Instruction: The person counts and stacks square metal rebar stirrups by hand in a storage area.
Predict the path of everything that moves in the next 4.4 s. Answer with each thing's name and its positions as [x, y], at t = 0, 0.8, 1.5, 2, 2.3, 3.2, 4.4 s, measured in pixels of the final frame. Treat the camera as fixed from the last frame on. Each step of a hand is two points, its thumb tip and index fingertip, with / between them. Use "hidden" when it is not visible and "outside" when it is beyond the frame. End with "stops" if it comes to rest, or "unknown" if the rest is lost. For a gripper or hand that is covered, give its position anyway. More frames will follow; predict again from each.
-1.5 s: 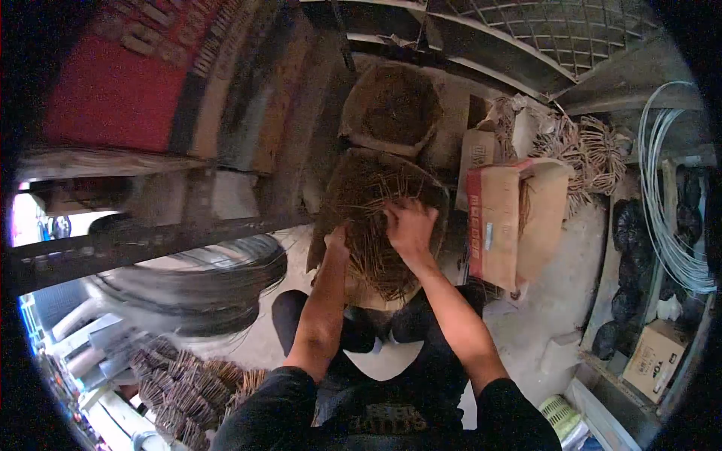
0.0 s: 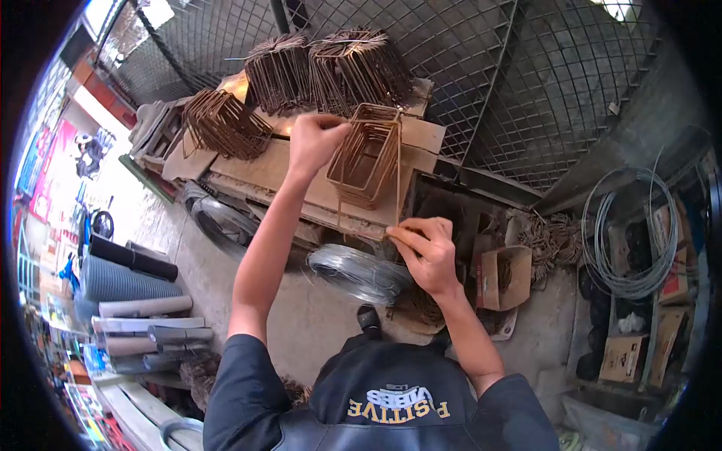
rusty rectangular rebar stirrup: [370, 169] [360, 146] stops
left hand: [347, 125]/[343, 122] [358, 101]/[356, 100] [360, 101]/[358, 99] [337, 137]/[336, 130] [352, 209]/[350, 202] [425, 303]/[423, 302] [417, 278]/[415, 279]
right hand: [398, 242]/[393, 229] [360, 193]/[360, 184] [362, 194]/[362, 186] [387, 217]/[387, 198] [462, 258]/[460, 245] [456, 295]/[455, 290] [448, 279]/[447, 278]

